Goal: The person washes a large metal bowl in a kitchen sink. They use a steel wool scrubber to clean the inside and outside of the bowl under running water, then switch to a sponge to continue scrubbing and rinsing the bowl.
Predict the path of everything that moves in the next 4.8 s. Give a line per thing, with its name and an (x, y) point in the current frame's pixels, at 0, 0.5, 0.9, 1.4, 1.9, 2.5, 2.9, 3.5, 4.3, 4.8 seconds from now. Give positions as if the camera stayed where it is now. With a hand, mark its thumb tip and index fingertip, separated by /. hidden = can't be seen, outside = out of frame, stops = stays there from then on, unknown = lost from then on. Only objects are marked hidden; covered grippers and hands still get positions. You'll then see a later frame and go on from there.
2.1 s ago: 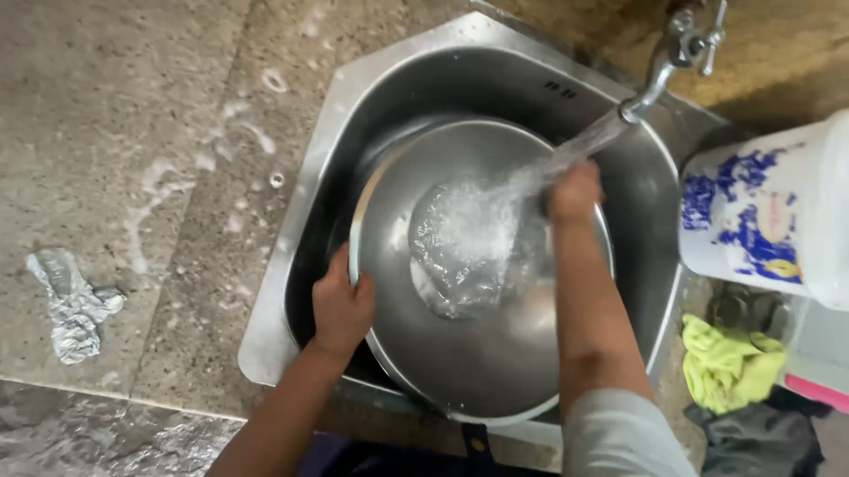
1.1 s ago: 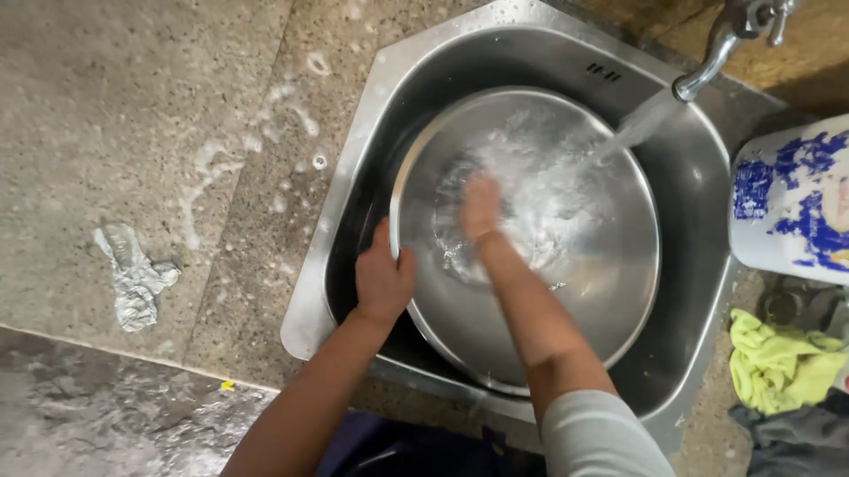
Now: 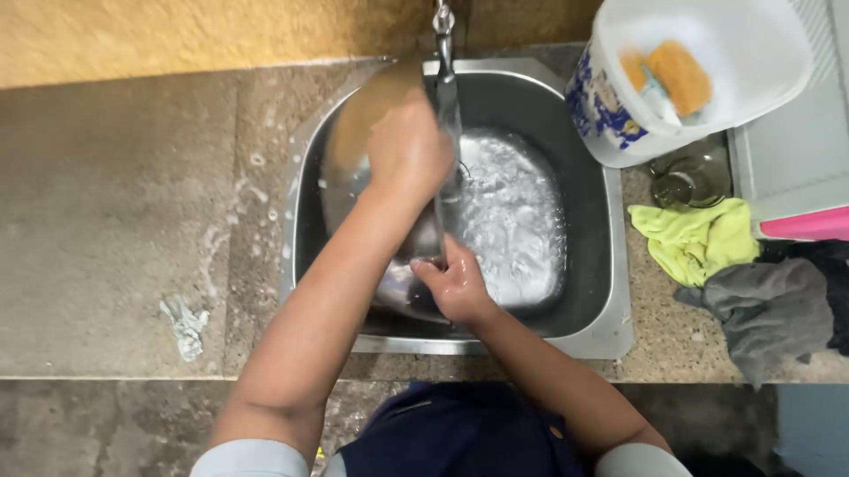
large stainless steel bowl: (385, 199) (378, 185) (410, 197) (395, 188) (388, 182) (381, 179) (388, 179) (395, 172) (382, 176) (386, 175)
steel wool scrubber: (430, 293) (396, 286) (366, 281) (427, 216) (466, 207) (446, 287) (374, 274) (376, 215) (452, 112) (388, 112)
left hand: (427, 133)/(422, 115) (428, 124)/(391, 91) (333, 220)/(319, 189) (310, 231)/(299, 208) (322, 233)/(309, 213) (317, 213)/(312, 192) (320, 216)/(311, 196) (331, 219)/(325, 204) stops
right hand: (410, 262)/(411, 247) (406, 265)/(413, 251) (371, 309)/(377, 292) (427, 215)/(424, 200) (463, 232)/(466, 206) (444, 294)/(447, 277) (392, 294)/(379, 271) (387, 235)/(386, 229) (422, 129)/(431, 115) (376, 143)/(385, 119)

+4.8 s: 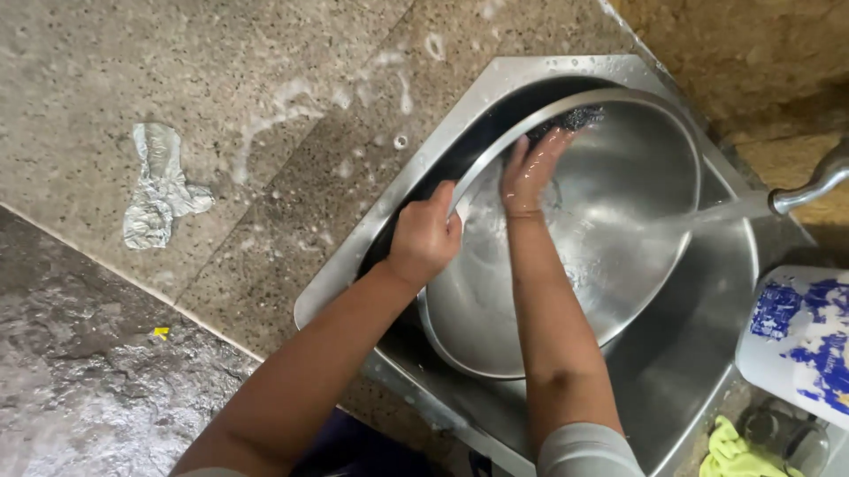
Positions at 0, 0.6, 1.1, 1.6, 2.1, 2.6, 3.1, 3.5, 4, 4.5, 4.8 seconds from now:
large stainless steel bowl: (562, 232) (567, 229) (569, 238) (592, 252) (598, 371) (649, 412) (569, 294) (534, 280) (536, 294) (536, 300) (543, 292)
steel wool scrubber: (568, 123) (607, 118) (701, 173) (447, 227) (614, 387) outside (608, 290) (639, 187) (647, 172) (599, 159) (528, 175)
left hand: (455, 215)/(453, 188) (462, 218)/(460, 185) (460, 219)/(458, 194) (461, 233)/(476, 179) (624, 307)/(628, 251) (681, 277)/(610, 282) (512, 183)/(501, 200) (463, 175)/(467, 197) (478, 174)/(484, 200) (479, 168)/(499, 196) (487, 172)/(496, 197)
right hand: (520, 138)/(557, 127) (560, 126)/(603, 120) (632, 185)/(672, 171) (437, 257)/(452, 240) (610, 418)/(614, 380) outside (626, 323)/(631, 304) (639, 213)/(639, 212) (645, 185)/(643, 176) (598, 162)/(597, 164) (535, 187)/(533, 183)

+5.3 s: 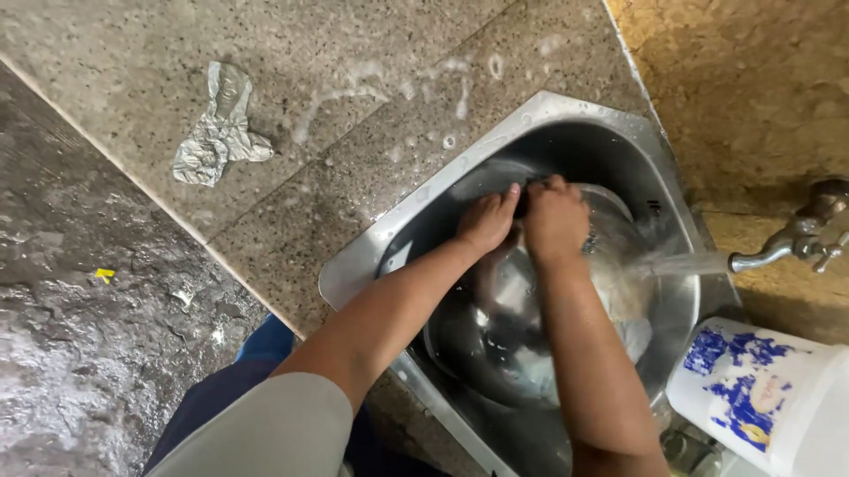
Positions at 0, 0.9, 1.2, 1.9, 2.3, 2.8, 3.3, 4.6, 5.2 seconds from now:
large stainless steel bowl: (533, 294) (548, 295) (548, 304) (560, 305) (559, 302) (547, 303) (537, 302) (539, 298) (547, 292)
steel wool scrubber: (535, 191) (664, 224) (547, 207) (570, 218) (570, 218) (556, 211) (620, 207) (575, 181) (504, 178)
metal tap handle: (830, 252) (830, 252) (830, 252) (827, 232) (828, 229) (819, 245) stops
left hand: (516, 183)/(512, 213) (529, 194)/(524, 218) (531, 194)/(520, 215) (528, 214)/(518, 220) (529, 216)/(517, 223) (534, 217)/(520, 220) (533, 201)/(520, 224) (521, 212)/(509, 224) (502, 202)/(491, 203)
right hand: (546, 199)/(545, 192) (652, 232)/(654, 234) (546, 233)/(552, 217) (820, 214)/(829, 207) (822, 218)/(838, 209) (615, 205)/(616, 182) (622, 220)/(630, 211) (582, 200)/(586, 182) (523, 201)/(529, 183)

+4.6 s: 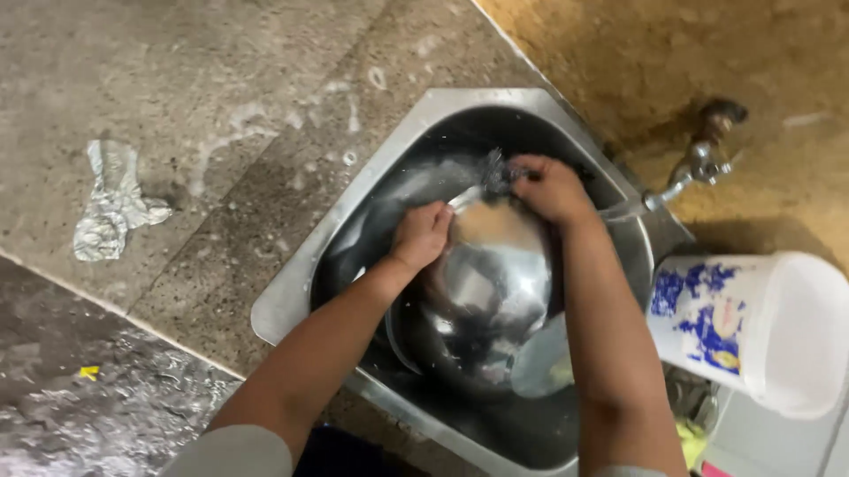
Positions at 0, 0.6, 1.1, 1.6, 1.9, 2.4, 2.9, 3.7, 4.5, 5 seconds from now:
large stainless steel bowl: (491, 291) (498, 284) (490, 287) (490, 284) (488, 276) (488, 272) (489, 274) (494, 271) (528, 292) (511, 296)
steel wool scrubber: (501, 172) (428, 185) (551, 175) (577, 204) (468, 274) (558, 271) (599, 276) (587, 227) (627, 242) (547, 177)
left hand: (451, 214)/(446, 227) (432, 209)/(425, 212) (436, 208)/(430, 224) (427, 206)/(423, 224) (413, 205)/(412, 221) (410, 201)/(410, 217) (412, 195)/(408, 211) (424, 203)/(419, 217) (452, 213)/(447, 227) (460, 212)/(449, 220)
right hand: (511, 189)/(511, 171) (447, 202)/(451, 184) (552, 197)/(545, 188) (583, 230)/(581, 220) (482, 283)/(483, 262) (566, 288)/(579, 277) (598, 290)/(610, 281) (578, 234)/(582, 229) (627, 251)/(624, 252) (551, 190)/(548, 174)

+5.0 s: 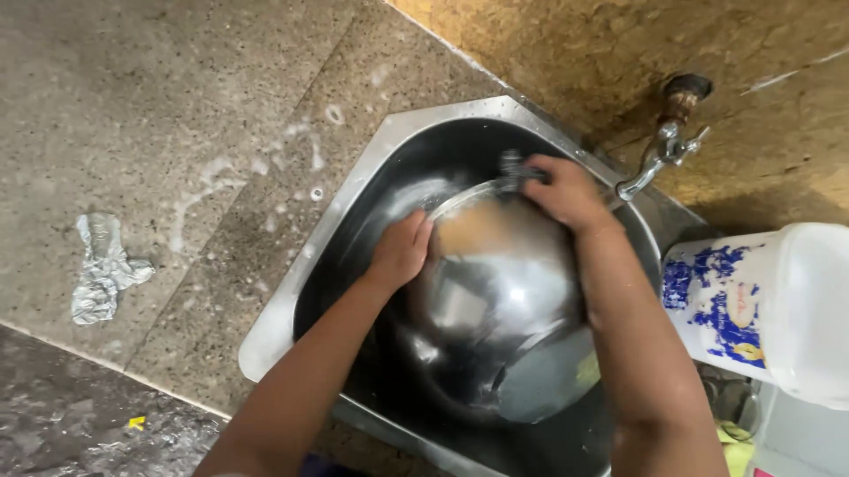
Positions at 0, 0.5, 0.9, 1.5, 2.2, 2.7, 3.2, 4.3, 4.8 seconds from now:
large stainless steel bowl: (497, 299) (501, 291) (499, 298) (496, 284) stops
steel wool scrubber: (519, 171) (595, 187) (544, 212) (542, 197) (604, 253) (597, 235) (584, 235) (602, 243) (603, 233)
left hand: (431, 221)/(425, 231) (425, 224)/(422, 240) (425, 229)/(424, 240) (424, 230)/(422, 242) (416, 222)/(415, 236) stops
right hand: (522, 184)/(518, 168) (598, 209)/(595, 202) (525, 237)/(521, 222) (530, 214)/(540, 218) (599, 270)/(609, 259) (594, 247)/(605, 238) (584, 250)/(597, 239) (597, 254)/(609, 244) (594, 250)/(606, 240)

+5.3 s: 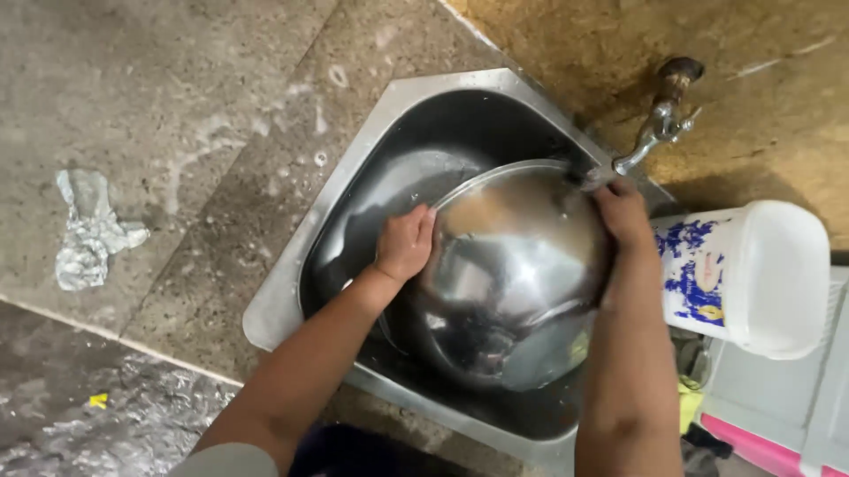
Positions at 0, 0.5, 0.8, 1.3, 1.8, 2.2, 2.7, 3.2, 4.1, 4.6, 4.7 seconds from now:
large stainless steel bowl: (504, 274) (520, 252) (492, 258) (490, 256) (474, 254) (453, 245) (443, 246) (439, 244) (434, 246) (435, 243) (448, 242)
steel wool scrubber: (586, 179) (618, 165) (487, 141) (537, 186) (571, 216) (500, 185) (529, 238) (550, 224) (483, 292) (500, 274) (562, 240)
left hand: (432, 209)/(427, 220) (422, 223)/(405, 215) (436, 159)/(431, 169) (391, 190)/(388, 211) (378, 190)/(378, 208) (362, 188)/(362, 197) (349, 188)/(351, 197) (345, 187)/(346, 195) (342, 195)/(345, 202) (337, 194)/(341, 200) (350, 192)/(353, 201)
right hand: (586, 176)/(597, 168) (605, 169)/(609, 154) (498, 150)/(494, 136) (566, 177)/(570, 173) (576, 219)/(568, 222) (509, 203)/(509, 193) (533, 251)/(537, 241) (547, 235)/(555, 226) (516, 314)/(523, 294) (520, 288)/(530, 274) (557, 250)/(564, 242)

